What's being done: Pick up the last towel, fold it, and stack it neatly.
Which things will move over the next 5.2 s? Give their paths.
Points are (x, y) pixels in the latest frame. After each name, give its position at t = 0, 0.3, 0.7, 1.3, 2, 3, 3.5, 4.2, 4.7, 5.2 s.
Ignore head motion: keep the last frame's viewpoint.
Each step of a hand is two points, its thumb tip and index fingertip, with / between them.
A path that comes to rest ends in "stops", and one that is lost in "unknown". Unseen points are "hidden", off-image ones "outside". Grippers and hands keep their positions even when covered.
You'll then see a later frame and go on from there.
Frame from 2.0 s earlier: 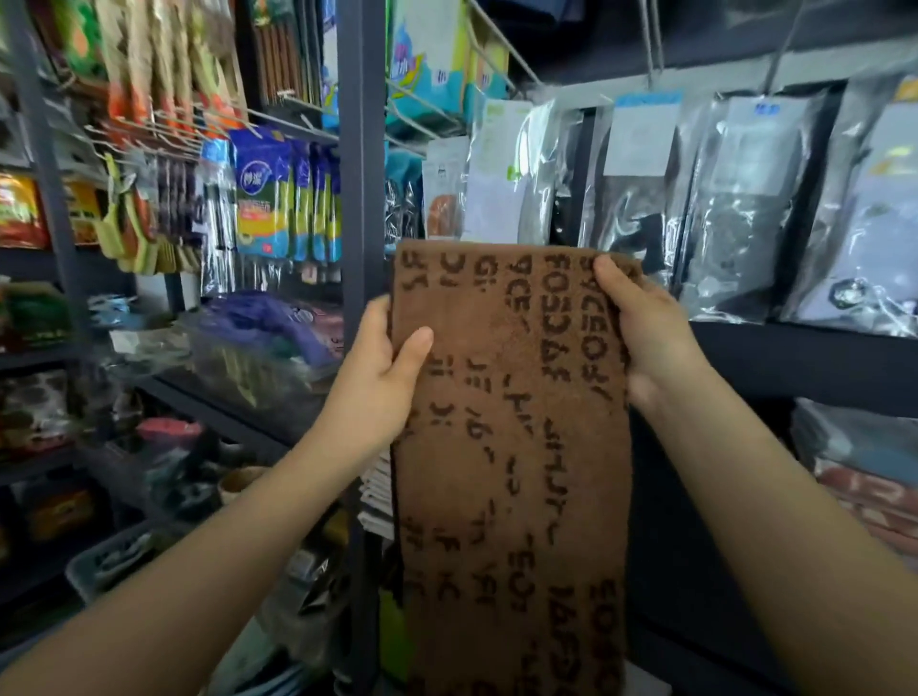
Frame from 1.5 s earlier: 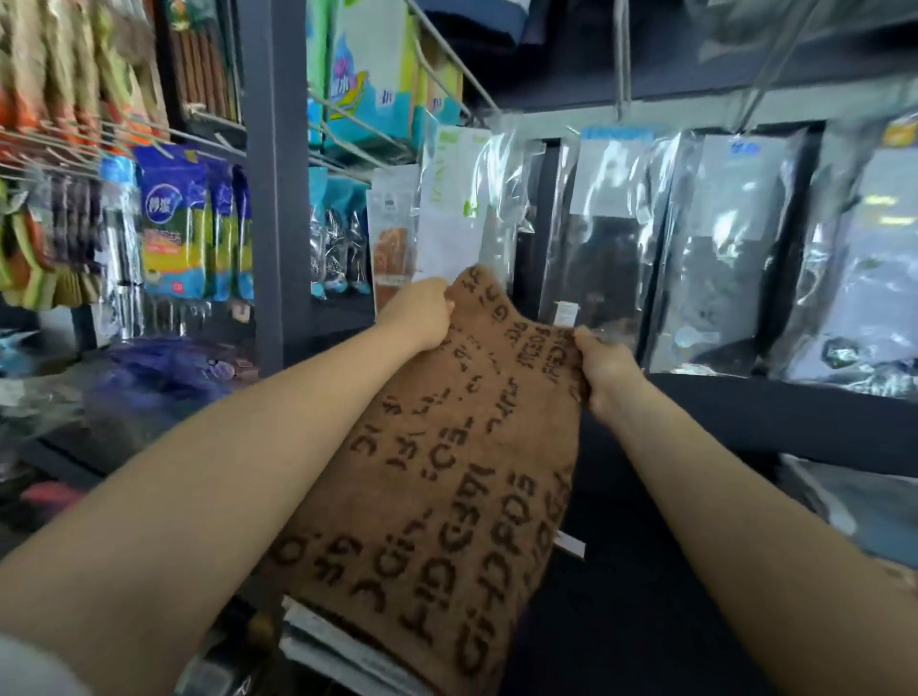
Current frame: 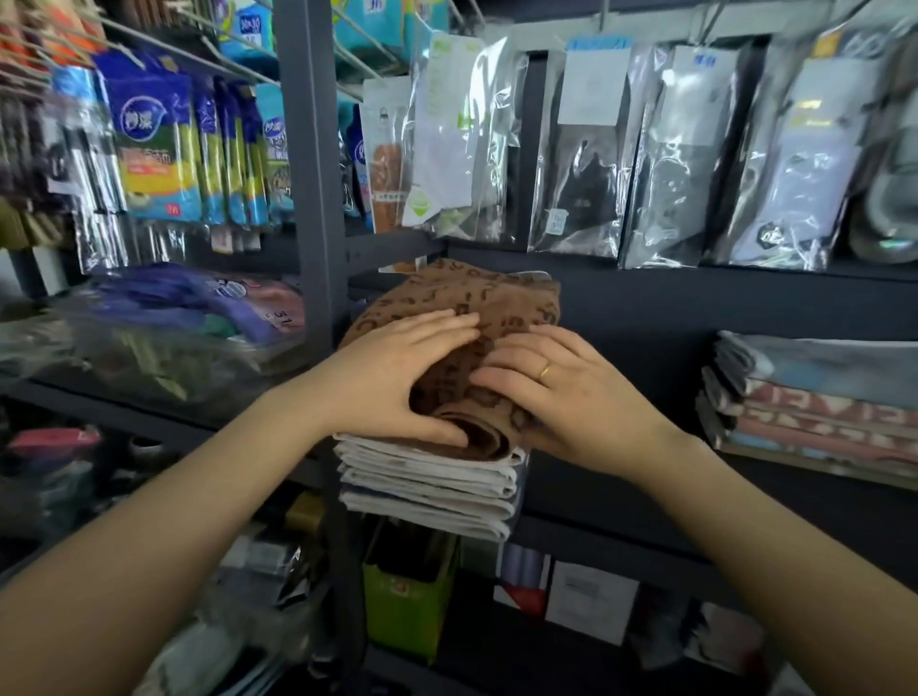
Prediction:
brown towel with dark lettering: (466, 327) (479, 314) (478, 278) (494, 259) (464, 368) (450, 337) (498, 316) (463, 308) (446, 300) (469, 259)
left hand: (471, 445)/(485, 322) (474, 426)/(472, 303) (428, 277)/(414, 267) (440, 238)/(435, 227) (480, 249)/(461, 273) (429, 216)/(425, 230) (532, 282)/(528, 288) (514, 353)/(508, 340) (389, 351)/(344, 295) (414, 334)/(404, 303)
right hand: (501, 414)/(473, 365) (516, 321)/(512, 307) (516, 282)/(537, 266) (499, 392)/(495, 375) (551, 287)/(545, 299) (537, 261)/(525, 257) (554, 287)/(540, 289) (511, 402)/(505, 404) (502, 334)/(501, 322) (532, 258)/(539, 262)

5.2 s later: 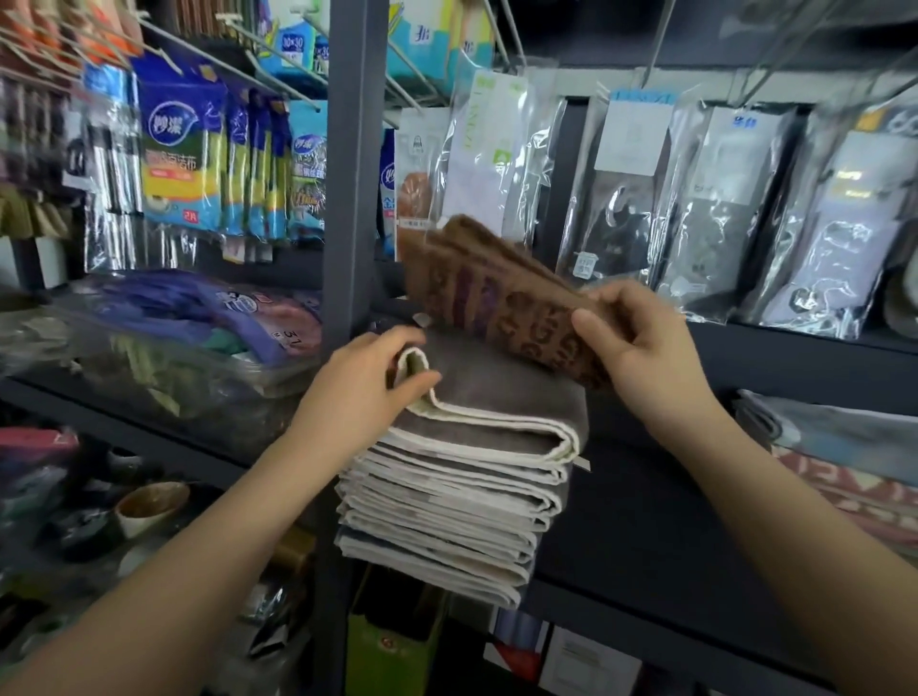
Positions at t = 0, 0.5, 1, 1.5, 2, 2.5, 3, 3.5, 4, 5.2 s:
brown towel with dark lettering: (502, 301) (486, 365) (477, 371) (505, 373) (495, 378) (488, 378) (481, 368) (532, 378) (505, 375) (605, 347)
stack of folded grey striped towels: (462, 481) (462, 481) (462, 481) (462, 481) (462, 481) (475, 508) (477, 496) (519, 502) (513, 501) (609, 434)
left hand: (435, 374)/(426, 340) (364, 303)/(385, 309) (472, 308)/(442, 298) (559, 373)/(517, 326) (559, 403)/(517, 340) (532, 539)/(467, 461) (534, 555)/(474, 462) (506, 579)/(483, 477) (543, 598)/(515, 500) (528, 443)/(544, 422)
right hand: (572, 308)/(580, 314) (574, 303)/(553, 339) (533, 310)/(536, 319) (529, 323)/(510, 310) (560, 345)/(566, 334) (553, 413)/(541, 426) (533, 416)/(537, 431) (596, 451)/(581, 459) (576, 453)/(575, 466) (604, 484)/(604, 489)

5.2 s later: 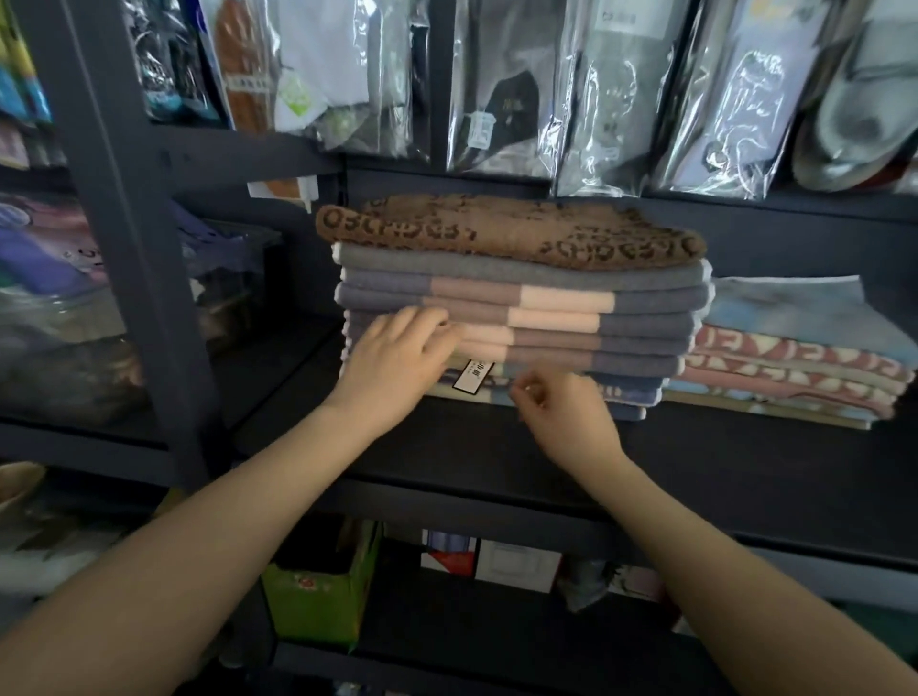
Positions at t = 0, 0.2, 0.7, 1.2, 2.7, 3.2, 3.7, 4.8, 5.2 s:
brown towel with dark lettering: (509, 232) (509, 232) (518, 165) (518, 160) (506, 222) (506, 222) (508, 214) (510, 216) (525, 217)
stack of folded grey striped towels: (516, 330) (514, 326) (517, 288) (517, 280) (508, 329) (512, 327) (508, 328) (516, 332) (516, 332)
left hand: (431, 354)/(447, 327) (453, 338)/(467, 317) (468, 257)/(471, 243) (480, 247)/(476, 236) (445, 351)/(459, 323) (383, 307)/(351, 261) (365, 232)/(350, 213) (491, 261)/(508, 222) (577, 250)/(561, 227)
right hand: (517, 385)/(517, 390) (506, 390)/(509, 390) (512, 384)/(489, 340) (479, 310)/(474, 320) (609, 396)/(608, 382) (475, 357)/(464, 279) (469, 245)/(455, 214) (676, 239)/(648, 227) (671, 258)/(648, 234)

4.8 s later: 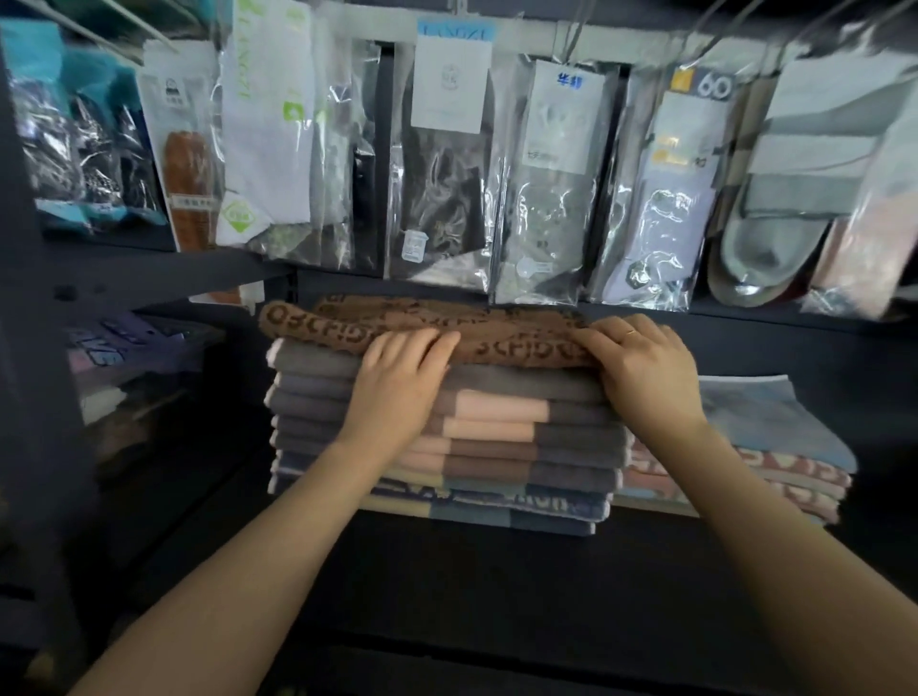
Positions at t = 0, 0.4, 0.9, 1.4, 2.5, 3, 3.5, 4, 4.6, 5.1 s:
brown towel with dark lettering: (445, 330) (460, 331) (486, 340) (472, 343) (476, 341) (444, 338) stops
left hand: (430, 369)/(446, 332) (509, 365)/(498, 338) (590, 409)/(579, 352) (594, 410)/(591, 363) (434, 410)/(411, 345) (323, 380)/(335, 330) (289, 383)/(281, 382) (298, 444)/(294, 427) (285, 456)/(277, 462) (264, 460)/(277, 479)
right hand: (606, 354)/(581, 338) (608, 365)/(584, 342) (628, 342)/(591, 332) (634, 436)/(621, 414) (532, 403)/(501, 368) (465, 389)/(480, 357) (567, 436)/(609, 380) (572, 496)/(581, 497) (571, 505)/(578, 511) (589, 498)/(591, 519)

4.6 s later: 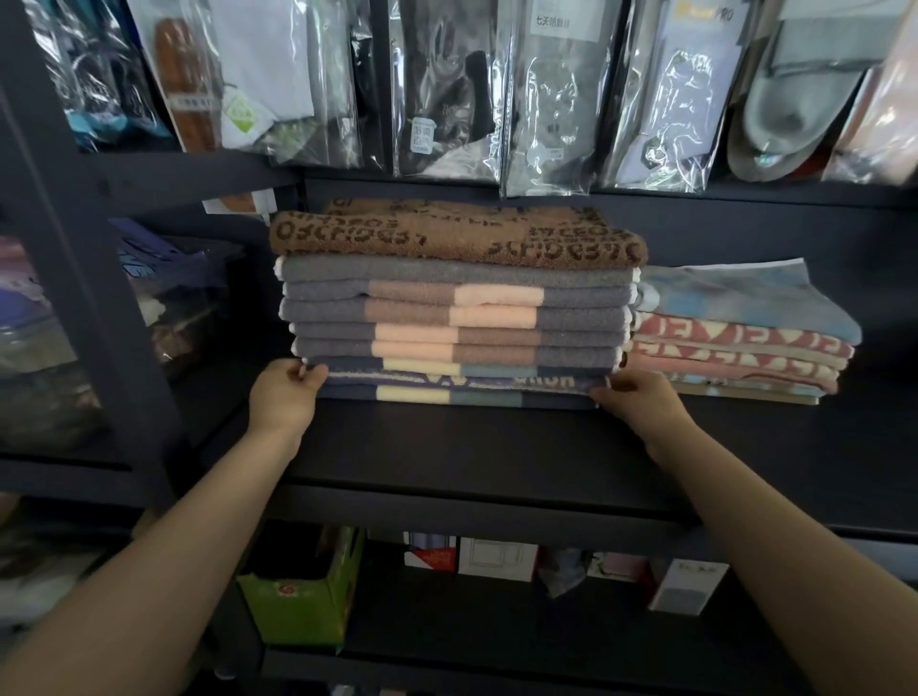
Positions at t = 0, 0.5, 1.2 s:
left hand: (319, 356)/(312, 363) (300, 360)/(314, 376) (391, 392)/(371, 290)
right hand: (585, 388)/(591, 392) (601, 382)/(603, 399) (572, 398)/(580, 313)

